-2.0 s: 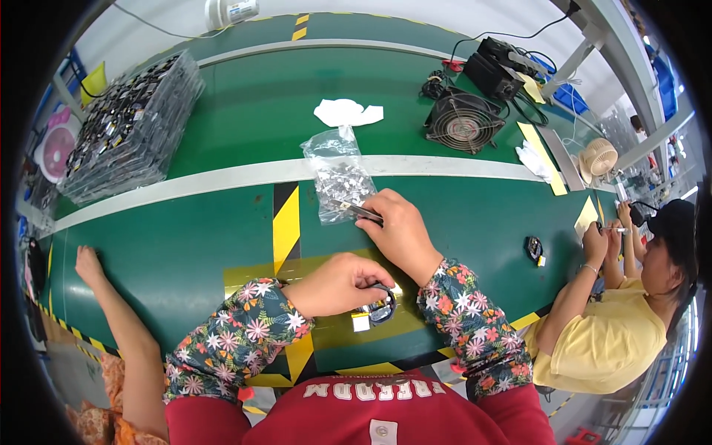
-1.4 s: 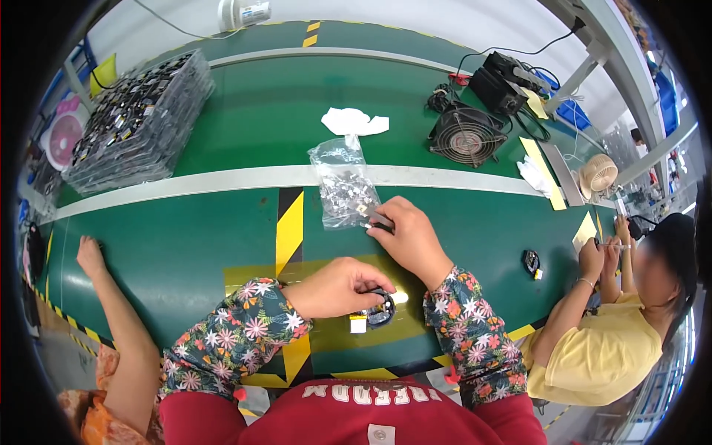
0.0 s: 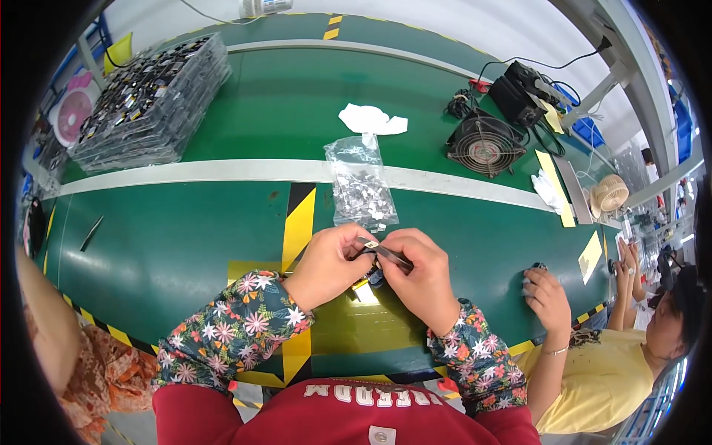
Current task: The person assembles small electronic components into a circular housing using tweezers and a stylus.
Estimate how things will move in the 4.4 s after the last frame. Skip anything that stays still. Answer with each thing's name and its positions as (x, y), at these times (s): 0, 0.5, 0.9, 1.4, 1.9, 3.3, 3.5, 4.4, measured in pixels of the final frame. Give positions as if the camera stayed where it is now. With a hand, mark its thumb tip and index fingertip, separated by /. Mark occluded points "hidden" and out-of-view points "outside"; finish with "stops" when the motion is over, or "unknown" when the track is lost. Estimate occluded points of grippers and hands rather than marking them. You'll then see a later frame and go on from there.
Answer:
black circular housing: (373, 273) (373, 274) (376, 278) (395, 318) (400, 316) hidden hidden (401, 317)
metal tweezers: (388, 255) (383, 252) (425, 213) (485, 314) (469, 327) stops
left hand: (375, 260)/(381, 250) (373, 263)/(377, 253) (381, 271)/(388, 257) (403, 310)/(412, 303) (413, 311)/(418, 302) unknown
right hand: (388, 257)/(391, 250) (387, 261)/(393, 253) (418, 238)/(417, 238) (478, 307)/(475, 304) (466, 322)/(460, 313) (462, 320)/(460, 307) stops

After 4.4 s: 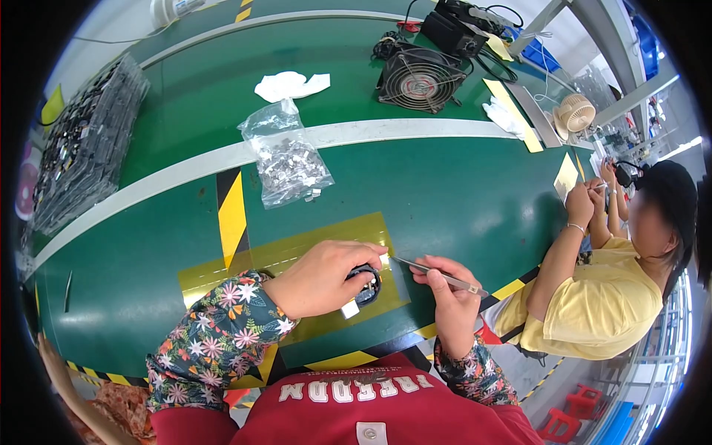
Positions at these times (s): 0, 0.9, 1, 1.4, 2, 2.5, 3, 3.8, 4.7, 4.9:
black circular housing: (365, 286) (362, 275) (362, 277) (362, 283) (361, 286) (362, 286) (362, 287) (358, 283) (348, 249) (350, 247)
metal tweezers: (443, 277) (416, 199) (408, 200) (398, 208) (390, 208) (393, 201) (384, 203) (410, 205) (366, 252) (372, 248)
left hand: (374, 279)/(381, 267) (363, 265)/(378, 253) (362, 269)/(378, 255) (360, 275)/(375, 264) (360, 275)/(375, 267) (360, 272)/(372, 267) (360, 273)/(372, 270) (367, 276)/(374, 268) (359, 236)/(371, 222) (357, 237)/(371, 221)
right hand: (436, 270)/(433, 259) (418, 194)/(411, 185) (408, 199)/(401, 191) (398, 204)/(391, 199) (384, 215)/(379, 206) (389, 204)/(383, 198) (379, 214)/(373, 206) (397, 217)/(396, 201) (377, 254)/(367, 235) (377, 250)/(372, 232)

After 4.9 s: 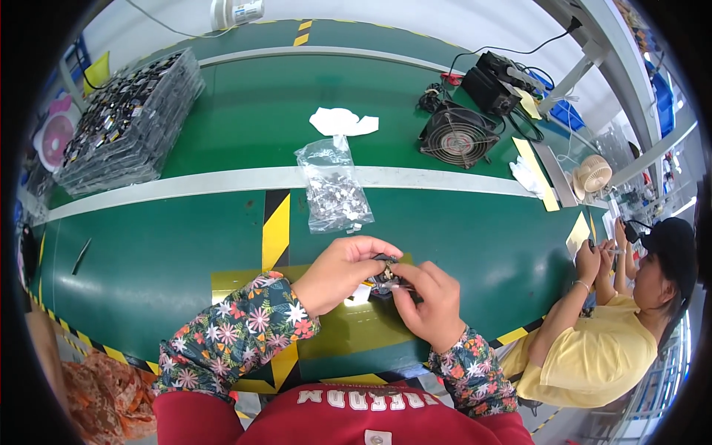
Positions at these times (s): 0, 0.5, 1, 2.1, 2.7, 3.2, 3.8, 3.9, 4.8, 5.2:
black circular housing: (383, 278) (381, 273) (381, 273) (527, 271) hidden hidden hidden hidden hidden hidden
metal tweezers: (400, 283) (403, 273) (406, 272) (501, 290) (469, 316) (456, 293) (458, 306) (468, 312) (638, 338) (637, 230)
amber tape sheet: (318, 311) (318, 311) (318, 311) (328, 301) (330, 297) (330, 296) (328, 291) (325, 295) (360, 291) (390, 339)
narrow amber tape strip: hidden hidden hidden hidden hidden hidden hidden (398, 361) (561, 348) (556, 307)
left hand: (387, 271)/(401, 259) (385, 270)/(398, 255) (391, 265)/(399, 253) (350, 349)/(370, 306) (377, 345)/(403, 332) (379, 345)/(406, 335) (371, 331)/(394, 327) (370, 326)/(396, 324) (360, 305)/(388, 284) (478, 376)/(499, 248)
right hand: (404, 285)/(403, 268) (399, 279)/(407, 256) (395, 276)/(405, 250) (492, 284)/(481, 286) (455, 317)/(458, 309) (441, 304)/(443, 302) (453, 312)/(445, 304) (463, 324)/(452, 311) (667, 328)/(665, 321) (682, 228)/(673, 181)

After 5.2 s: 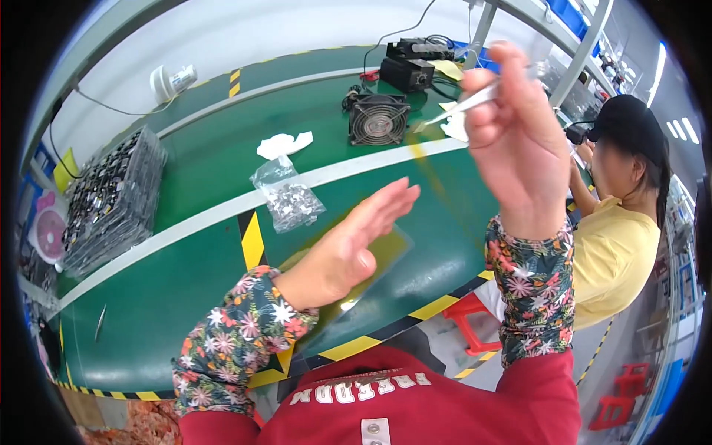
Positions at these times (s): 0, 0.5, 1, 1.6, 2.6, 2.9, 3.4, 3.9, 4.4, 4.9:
metal tweezers: (481, 98) (417, 63) (540, 32) hidden (307, 5) outside outside outside outside (520, 116)
amber tape sheet: (339, 273) (339, 273) (328, 270) (357, 331) (350, 276) stops
narrow amber tape strip: (443, 191) (372, 150) (494, 47) (476, 56) (275, 116) (294, 117) (315, 86) (321, 101) (378, 148) (369, 234)
left hand: (373, 254)/(408, 183) (394, 248)/(419, 197) (324, 375)/(326, 325) (272, 293)/(284, 284) (374, 220)/(410, 162) (349, 210)/(377, 205) (311, 189)/(368, 142) (339, 267)/(366, 248) (327, 280)/(343, 273) (276, 304)/(286, 293)
right hand: (529, 67)/(490, 40) (448, 34)/(415, 24) (579, 32)/(554, 11) outside outside outside unknown

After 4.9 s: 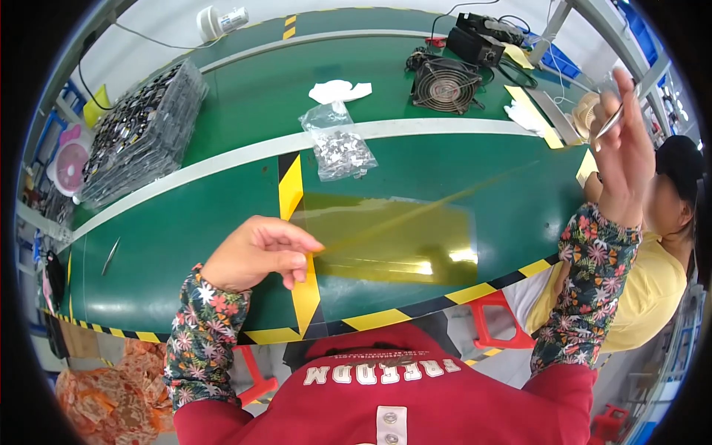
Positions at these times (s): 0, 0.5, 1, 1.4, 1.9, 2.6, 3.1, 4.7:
metal tweezers: (611, 121) (532, 182) (508, 180) (504, 178) (499, 176) (497, 176) (535, 168) (467, 248)
amber tape sheet: (387, 237) (387, 237) (387, 237) (387, 237) (387, 237) (387, 237) (387, 237) (372, 244)
narrow amber tape strip: (445, 201) (397, 229) (389, 230) (389, 222) (395, 220) (393, 210) (393, 208) hidden
left hand: (309, 259)/(322, 248) (293, 248)/(290, 249) (293, 247)/(292, 235) (297, 229)/(296, 221) (298, 228)/(294, 220) (303, 228)/(301, 221) (290, 217)/(283, 208) (318, 302)/(301, 252)
right hand: (640, 100)/(614, 66) (530, 176)/(525, 162) (501, 179)/(499, 170) unknown

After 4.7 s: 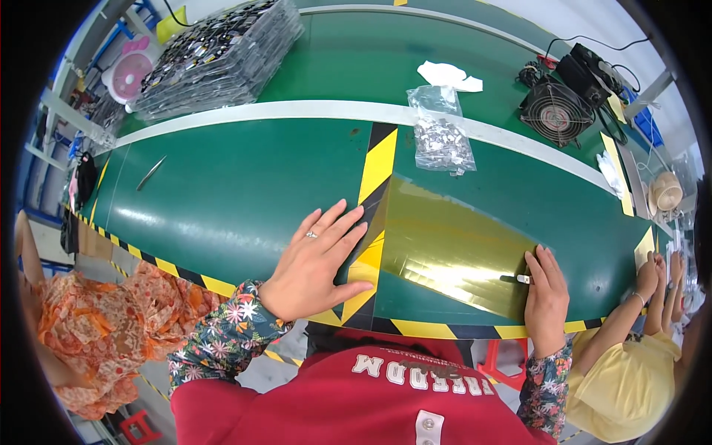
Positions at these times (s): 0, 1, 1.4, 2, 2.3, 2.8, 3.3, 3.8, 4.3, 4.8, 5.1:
metal tweezers: (526, 279) (538, 298) (520, 336) (578, 317) (587, 292) (583, 280) (579, 272) (587, 265) (585, 232) (569, 284) (543, 295)
amber tape sheet: (445, 245) (467, 263) (449, 294) (474, 258) (481, 237) (476, 233) (472, 228) (473, 207) (423, 258) (447, 261) (435, 260)
left hand: (370, 285)/(371, 230) (350, 322)/(363, 255) (341, 331)/(361, 308) (394, 187)/(399, 191) (400, 139)/(422, 170) (381, 139)/(408, 162) (382, 178)/(388, 172) (356, 169)/(355, 162) (327, 217)/(325, 199) (429, 268)/(447, 242) (480, 302)/(510, 273)
right hand: (544, 281)/(538, 256) (550, 302)/(549, 283) (515, 340)/(529, 307) (570, 317)/(570, 310) (568, 299)/(565, 292) (563, 291)/(562, 284) (561, 285)/(558, 276) (572, 263)/(570, 258) (578, 243)/(574, 242) (569, 278)/(562, 275) (539, 287)/(541, 280)

